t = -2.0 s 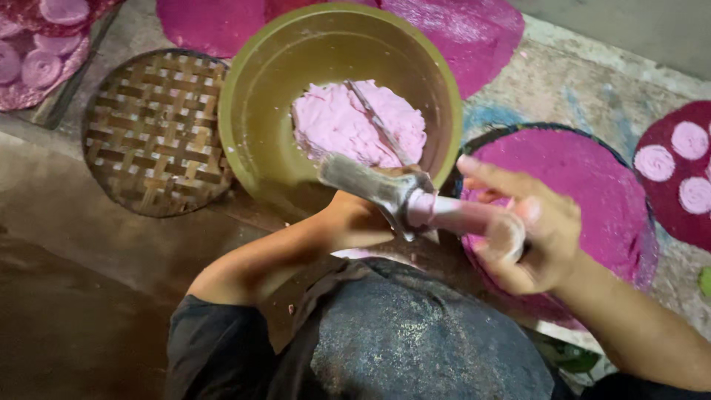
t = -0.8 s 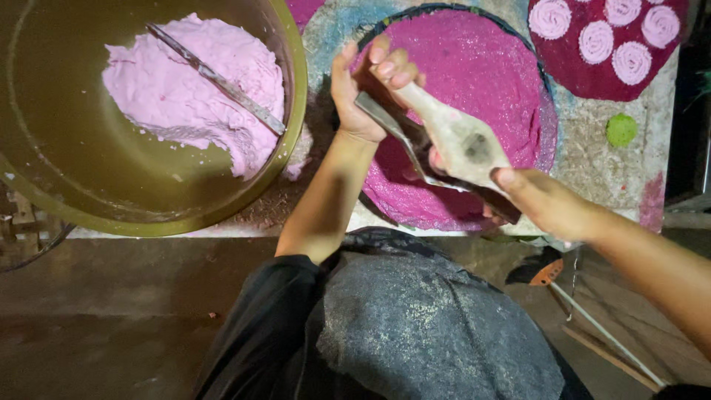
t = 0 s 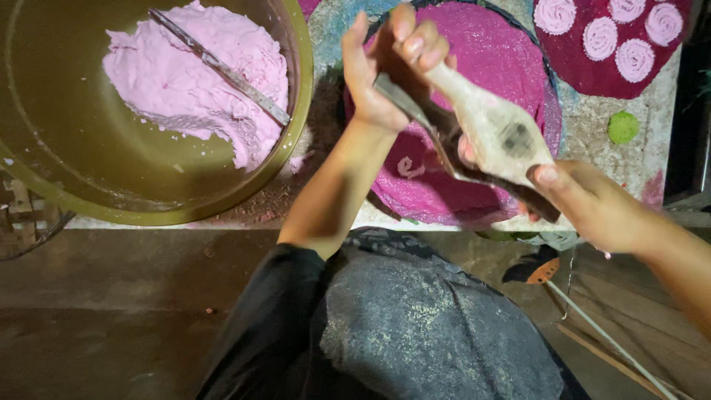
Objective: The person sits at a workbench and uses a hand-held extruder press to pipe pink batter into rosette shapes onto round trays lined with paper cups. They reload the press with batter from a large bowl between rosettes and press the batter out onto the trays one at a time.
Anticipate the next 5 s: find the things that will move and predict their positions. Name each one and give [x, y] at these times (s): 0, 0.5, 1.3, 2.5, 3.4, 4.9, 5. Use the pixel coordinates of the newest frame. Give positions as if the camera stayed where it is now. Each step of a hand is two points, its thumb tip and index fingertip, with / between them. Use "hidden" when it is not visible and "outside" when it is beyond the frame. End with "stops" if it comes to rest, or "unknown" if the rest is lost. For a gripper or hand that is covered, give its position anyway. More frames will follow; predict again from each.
hand-held extruder press: [483, 136] [484, 129] [449, 121] [468, 100] [571, 163] [579, 176] [579, 176]
left hand: [356, 14]/[397, 39] [356, 5]/[399, 31] outside/[362, 18] [407, 120]/[412, 90] [370, 169]/[375, 158] [379, 166]/[381, 144] [378, 164]/[380, 143]
right hand: [542, 170]/[530, 207] [545, 163]/[533, 204] [505, 157]/[495, 197] [514, 137]/[502, 160] [596, 226]/[532, 189] [599, 238]/[549, 188] [596, 242]/[553, 187]

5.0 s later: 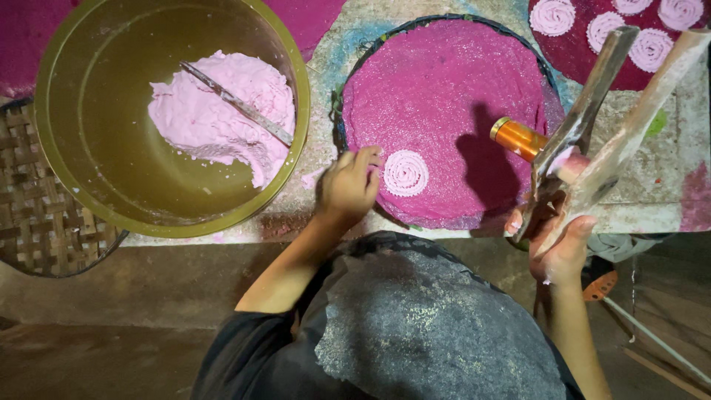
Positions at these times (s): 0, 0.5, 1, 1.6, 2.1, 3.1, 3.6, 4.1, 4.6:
hand-held extruder press: [574, 161] [575, 145] [587, 147] [457, 159] [426, 139] [440, 131] [426, 128] [408, 113] [452, 105]
left hand: [376, 169]/[376, 149] [275, 113]/[265, 96] [359, 110]/[342, 80] [347, 87]/[400, 64] [322, 61]/[351, 84] [317, 46]/[353, 68] [305, 50]/[340, 70] [291, 31]/[328, 51] [350, 23]/[378, 41]
right hand: [596, 227]/[553, 177] [605, 212]/[550, 171] [614, 212]/[546, 186] [515, 183]/[492, 222] [472, 157]/[480, 189] [497, 150]/[507, 184] [480, 151]/[482, 169] [461, 137]/[463, 159] [504, 130]/[508, 138]

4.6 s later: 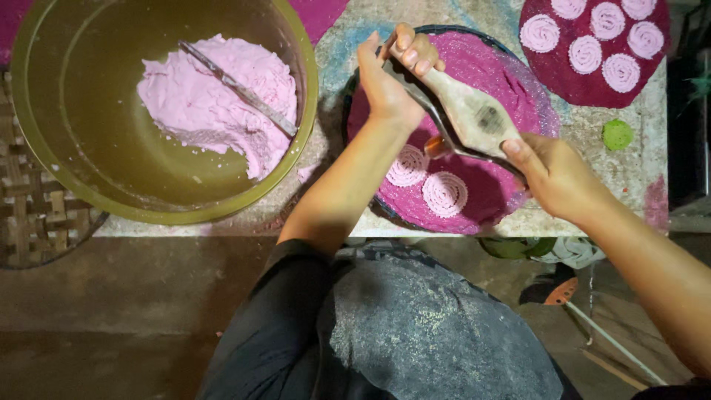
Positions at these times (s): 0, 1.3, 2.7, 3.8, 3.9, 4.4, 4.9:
hand-held extruder press: [464, 117] [509, 148] [349, 206] [166, 120] [138, 113] [87, 98] [80, 92]
left hand: [376, 29]/[402, 50] [392, 142]/[397, 135] [348, 201]/[366, 150] [189, 159]/[211, 160] [182, 149]/[188, 136] [133, 139]/[126, 119] [106, 112]/[79, 86]
right hand: [511, 143]/[509, 151] [544, 196]/[501, 196] [419, 245]/[421, 186] [215, 92]/[141, 33] [178, 143]/[101, 24] [143, 105]/[122, 73] [94, 137]/[43, 108]

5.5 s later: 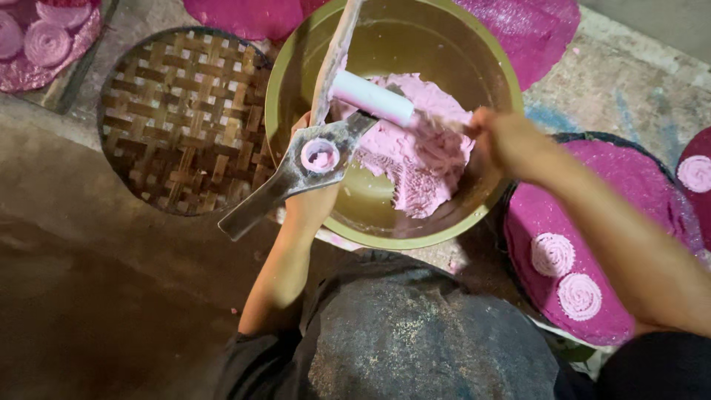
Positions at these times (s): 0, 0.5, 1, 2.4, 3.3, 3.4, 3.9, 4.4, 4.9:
hand-held extruder press: [328, 133] [329, 135] [328, 135] [394, 147] [362, 90] [361, 97] [380, 136] [342, 100] [413, 133]
long thin batter spatula: [442, 122] [400, 163] [433, 209] hidden [406, 167] [416, 149] [433, 170] [419, 142] [454, 154]
left hand: [352, 146]/[330, 114] [353, 147]/[327, 114] [353, 149]/[324, 113] [396, 171]/[394, 130] [373, 108]/[351, 60] [360, 111]/[335, 53] [383, 171]/[384, 151] [339, 126]/[341, 107] [397, 189]/[399, 159]
right hand: [482, 134]/[475, 139] [440, 182]/[417, 157] [470, 217]/[466, 213] [437, 200]/[410, 161] [431, 190]/[422, 159] [457, 191]/[443, 169] [485, 203]/[463, 179] [495, 177]/[476, 152] [460, 163]/[443, 117]

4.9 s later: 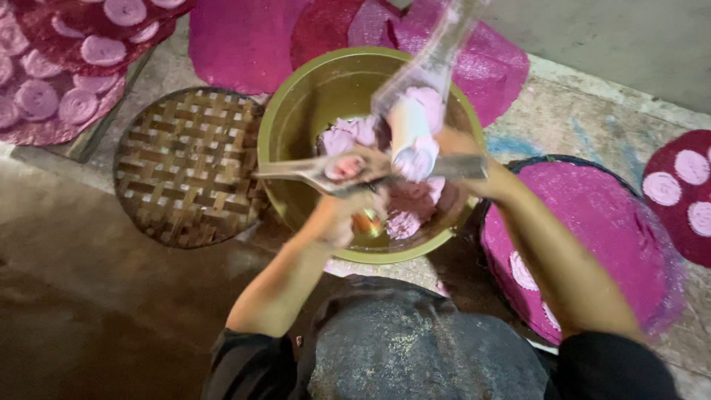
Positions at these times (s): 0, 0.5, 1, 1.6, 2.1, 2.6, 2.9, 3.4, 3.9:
hand-held extruder press: [383, 150] [505, 255] [566, 242] outside [685, 302] [664, 311] [626, 279] [633, 269] [630, 268]
round tray with magenta liner: [580, 250] [580, 250] [580, 250] [576, 262] [600, 266] [610, 267] stops
long thin batter spatula: [429, 172] [456, 183] stops
left hand: [376, 202]/[376, 176] [495, 278]/[502, 249] [538, 270]/[560, 219] [522, 200]/[514, 174] [523, 277]/[508, 236] [608, 235]/[626, 221] [565, 198]/[578, 199] [565, 172]/[586, 185] [566, 172]/[586, 183]
right hand: [424, 170]/[407, 135] [601, 273]/[623, 215] [625, 299]/[636, 198] outside outside/[655, 321] outside/[643, 350] [675, 324]/[626, 349] [679, 318]/[635, 340] [670, 310]/[633, 334]

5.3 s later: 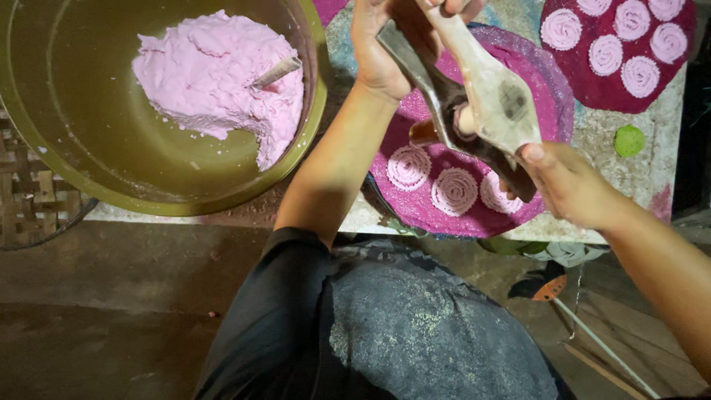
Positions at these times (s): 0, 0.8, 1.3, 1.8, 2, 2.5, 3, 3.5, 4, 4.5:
hand-held extruder press: [480, 111] [465, 105] [497, 131] [549, 162] [565, 166] [577, 152] [501, 152] [434, 138] [429, 126] [434, 123]
round tray with magenta liner: [469, 130] [469, 130] [469, 130] [469, 130] [469, 130] [463, 133] [463, 127] [454, 128] stops
left hand: outside/[422, 8] [394, 129]/[394, 100] [381, 172]/[382, 157] [377, 185]/[391, 170] [373, 195]/[392, 176] [374, 118]/[362, 95] [399, 154]/[369, 101] [334, 55]/[362, 74] [319, 30]/[355, 49] [320, 20]/[359, 42]
right hand: [529, 145]/[506, 173] [511, 145]/[478, 151] [544, 189]/[486, 170] [581, 229]/[514, 185] [596, 232]/[525, 188] [633, 223]/[541, 185] [557, 196]/[499, 201] [476, 173]/[474, 202] [477, 162]/[471, 190] [482, 158]/[475, 191]

